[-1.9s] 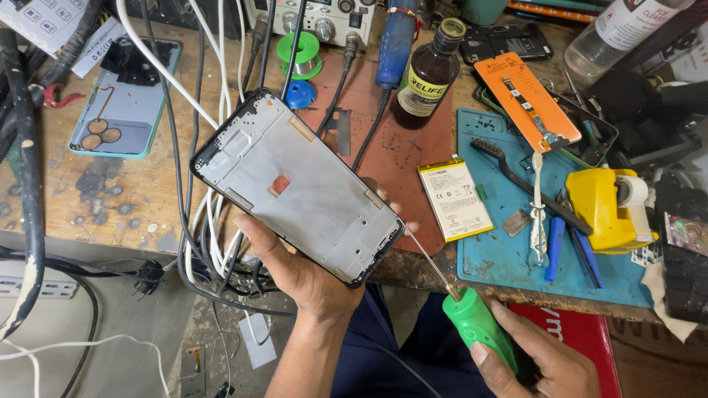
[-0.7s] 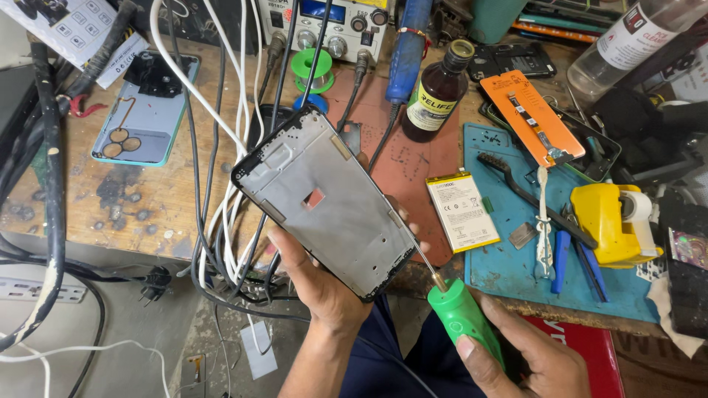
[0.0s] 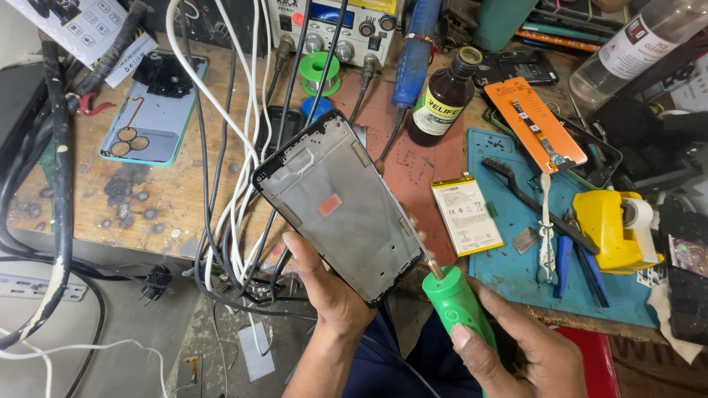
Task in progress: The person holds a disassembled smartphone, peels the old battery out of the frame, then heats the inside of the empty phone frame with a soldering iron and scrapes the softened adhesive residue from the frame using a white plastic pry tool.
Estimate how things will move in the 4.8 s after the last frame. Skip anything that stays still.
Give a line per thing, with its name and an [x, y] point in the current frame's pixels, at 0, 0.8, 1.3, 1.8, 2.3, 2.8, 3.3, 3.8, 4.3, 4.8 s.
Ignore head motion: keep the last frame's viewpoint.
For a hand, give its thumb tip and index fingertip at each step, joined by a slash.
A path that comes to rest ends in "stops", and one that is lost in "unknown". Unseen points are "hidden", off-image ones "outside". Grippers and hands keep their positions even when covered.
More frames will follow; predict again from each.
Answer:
empty smartphone frame: [338, 208] [353, 216] [357, 254] [354, 288] [361, 289] [359, 289] [373, 296] [344, 288] [277, 292] [321, 311]
green electric tool with metal tip: [460, 314] [454, 297] [525, 298] [585, 305] [584, 304] [587, 301] [567, 294] [565, 295] [376, 217] [352, 168]
left hand: [289, 245]/[346, 196] [303, 251]/[340, 203] [289, 247]/[395, 237] [289, 262]/[381, 275] [296, 259]/[390, 276] [295, 261]/[388, 275] [316, 269]/[390, 289] [283, 263]/[370, 274] [204, 293]/[317, 250] [263, 309]/[361, 269]
right hand: [464, 330]/[474, 286] [456, 317]/[464, 266] [511, 316]/[529, 258] [559, 330]/[577, 264] [558, 327]/[575, 265] [559, 321]/[575, 260] [546, 320]/[557, 253] [544, 321]/[553, 256] [366, 219]/[384, 184] [445, 217]/[465, 200]

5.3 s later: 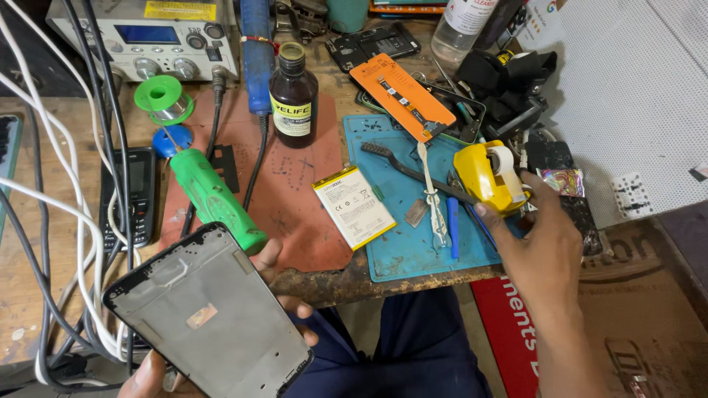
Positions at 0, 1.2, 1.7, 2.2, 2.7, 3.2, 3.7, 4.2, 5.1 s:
empty smartphone frame: [212, 326] [356, 320] [357, 297] [361, 304] [381, 303] [392, 266] [389, 267] [383, 282] [400, 307]
flat white pry tool: hidden hidden hidden hidden [454, 276] [396, 296] [391, 294] [407, 298] [450, 260]
yellow tape dispenser: [491, 178] [453, 178] stops
left hand: [173, 274]/[281, 250] [253, 273]/[311, 209] [247, 241]/[300, 189] [256, 257]/[316, 201] [276, 301]/[335, 223] [291, 311]/[327, 231] [291, 302]/[338, 226] [293, 287]/[358, 217] [310, 274]/[343, 209]
right hand: [484, 210]/[534, 177] [432, 70]/[466, 47] [507, 22]/[509, 15] unknown

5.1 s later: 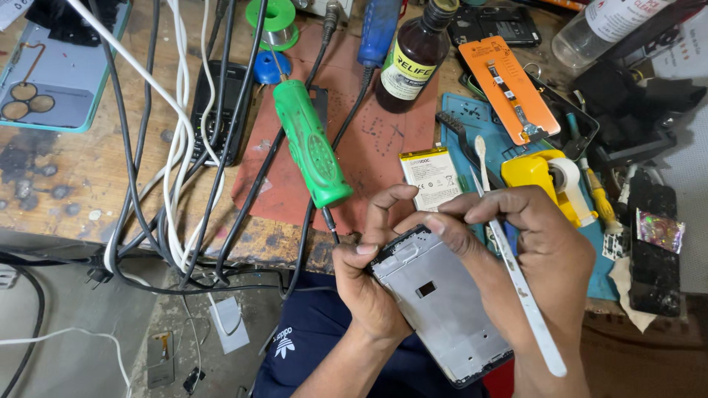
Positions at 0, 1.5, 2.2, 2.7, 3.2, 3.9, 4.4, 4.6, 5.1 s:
empty smartphone frame: [445, 305] [441, 291] [440, 294] [440, 293] [439, 292] [437, 290] [437, 286] [435, 286] [432, 277]
flat white pry tool: [518, 276] [492, 300] [486, 305] [500, 299] [496, 297] [480, 301] [476, 309] [487, 307] [434, 330]
left hand: [364, 244]/[411, 189] [359, 240]/[440, 196] [358, 240]/[443, 203] [355, 239]/[439, 202] [357, 240]/[440, 201] [353, 241]/[435, 200] [352, 245]/[432, 197] [352, 247]/[433, 200] [353, 236]/[439, 200]
right hand: [450, 235]/[476, 228] [457, 279]/[481, 259] [450, 281]/[465, 259] [463, 269]/[482, 253] [461, 278]/[474, 259] [445, 271]/[464, 250] [442, 281]/[457, 261] [447, 287]/[464, 266] [399, 293]/[416, 269]

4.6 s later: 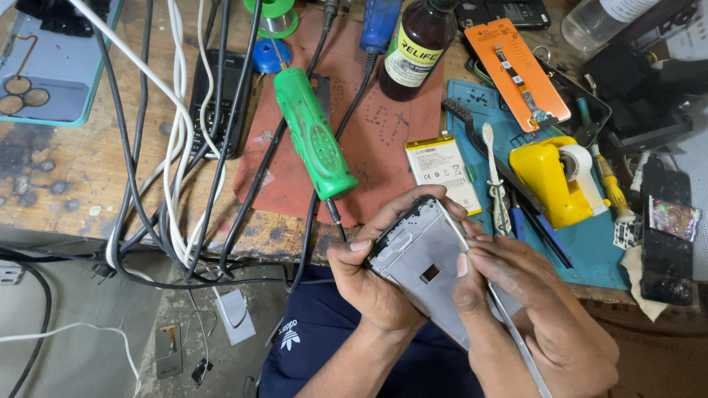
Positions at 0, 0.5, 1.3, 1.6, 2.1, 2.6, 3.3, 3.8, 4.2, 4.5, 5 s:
empty smartphone frame: [442, 279] [439, 269] [443, 268] [444, 282] [447, 286] [448, 296] [410, 263] [376, 271] [387, 253] [424, 244] [423, 243]
flat white pry tool: [496, 298] [443, 323] [439, 324] [486, 314] [520, 297] [614, 315] hidden hidden hidden hidden hidden
thin metal pick: hidden hidden hidden hidden hidden hidden hidden [401, 263] [420, 249] [407, 210] [401, 201]
left hand: [357, 239]/[440, 190] [358, 228]/[445, 191] [366, 224]/[451, 191] [369, 227]/[450, 192] [365, 227]/[448, 195] [354, 220]/[446, 188] [299, 243]/[366, 178] [288, 226]/[336, 170] [290, 222]/[355, 174] [324, 227]/[385, 171] [323, 229]/[384, 172]
right hand: [455, 279]/[472, 258] [406, 286]/[424, 262] [444, 287]/[460, 267] [427, 265]/[446, 242] [425, 274]/[443, 245] [570, 299]/[575, 268] [524, 297]/[526, 255] [426, 295]/[428, 279] [436, 280]/[443, 256] [417, 252]/[431, 219] [405, 244]/[424, 212]

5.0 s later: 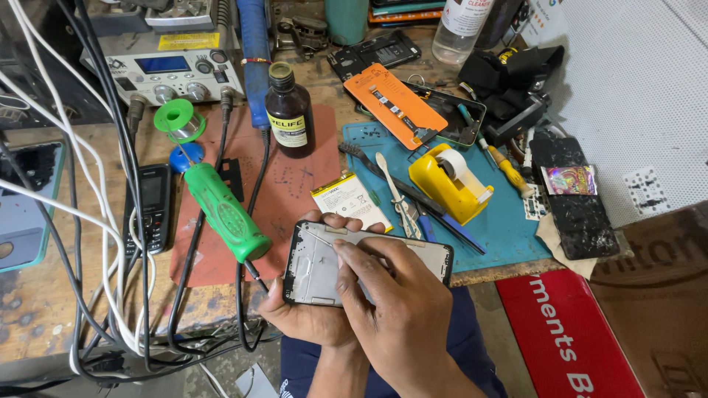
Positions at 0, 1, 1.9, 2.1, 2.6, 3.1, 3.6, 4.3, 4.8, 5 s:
empty smartphone frame: [367, 266] [366, 263] [364, 259] [376, 255] [372, 259] [373, 262] [372, 262] [372, 260] [373, 258] [379, 256]
thin metal pick: [323, 239] [316, 238] [320, 227] [307, 289] [320, 226] [321, 241] [326, 227] [323, 225] [318, 242] [307, 283]
left hand: [273, 282]/[314, 216] [275, 292]/[300, 220] [283, 282]/[321, 216] [286, 280]/[321, 212] [287, 278]/[324, 210] [288, 282]/[325, 216] [289, 282]/[328, 215] stops
right hand: [341, 274]/[343, 242] [334, 266]/[333, 235] [337, 262]/[321, 234] [321, 280]/[305, 250] [358, 260]/[338, 235] [347, 270]/[330, 250] [359, 258]/[346, 233] [359, 261]/[340, 232] [355, 287]/[336, 257] [333, 293]/[310, 260]

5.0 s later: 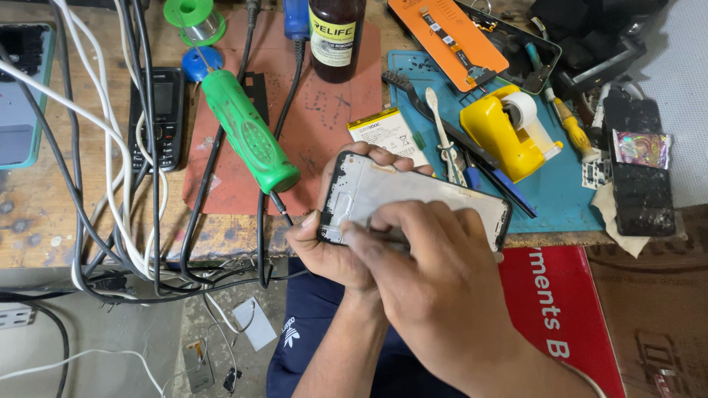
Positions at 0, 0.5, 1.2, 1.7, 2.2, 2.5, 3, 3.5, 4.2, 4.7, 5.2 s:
empty smartphone frame: [412, 208] [404, 209] [412, 207] [409, 214] [405, 211] [404, 212] [417, 228] [420, 232] [426, 232] [420, 228] [430, 242]
thin metal pick: [335, 227] [350, 177] [346, 188] [358, 187] [361, 157] [367, 157] hidden hidden hidden hidden hidden
white toothbrush: [445, 139] [445, 139] [445, 139] [445, 139] [445, 139] [445, 139] [445, 139] [458, 126] [424, 161] [473, 98] [530, 98]
left hand: [310, 219]/[362, 152] [310, 214]/[360, 147] [313, 211]/[370, 158] [314, 214]/[369, 152] [311, 213]/[364, 153] [309, 212]/[365, 152] [309, 203]/[381, 147] [319, 193]/[389, 148] [323, 197]/[391, 146] [319, 187]/[393, 146] [313, 191]/[391, 158]
right hand: [362, 241]/[342, 202] [368, 208]/[345, 174] [383, 223]/[366, 191] [392, 214]/[376, 187] [391, 191]/[382, 160] [400, 177]/[398, 147] [456, 163]/[480, 155] [498, 150]/[503, 130] [408, 177]/[427, 152] [477, 117]/[492, 105] [555, 112]/[567, 106]

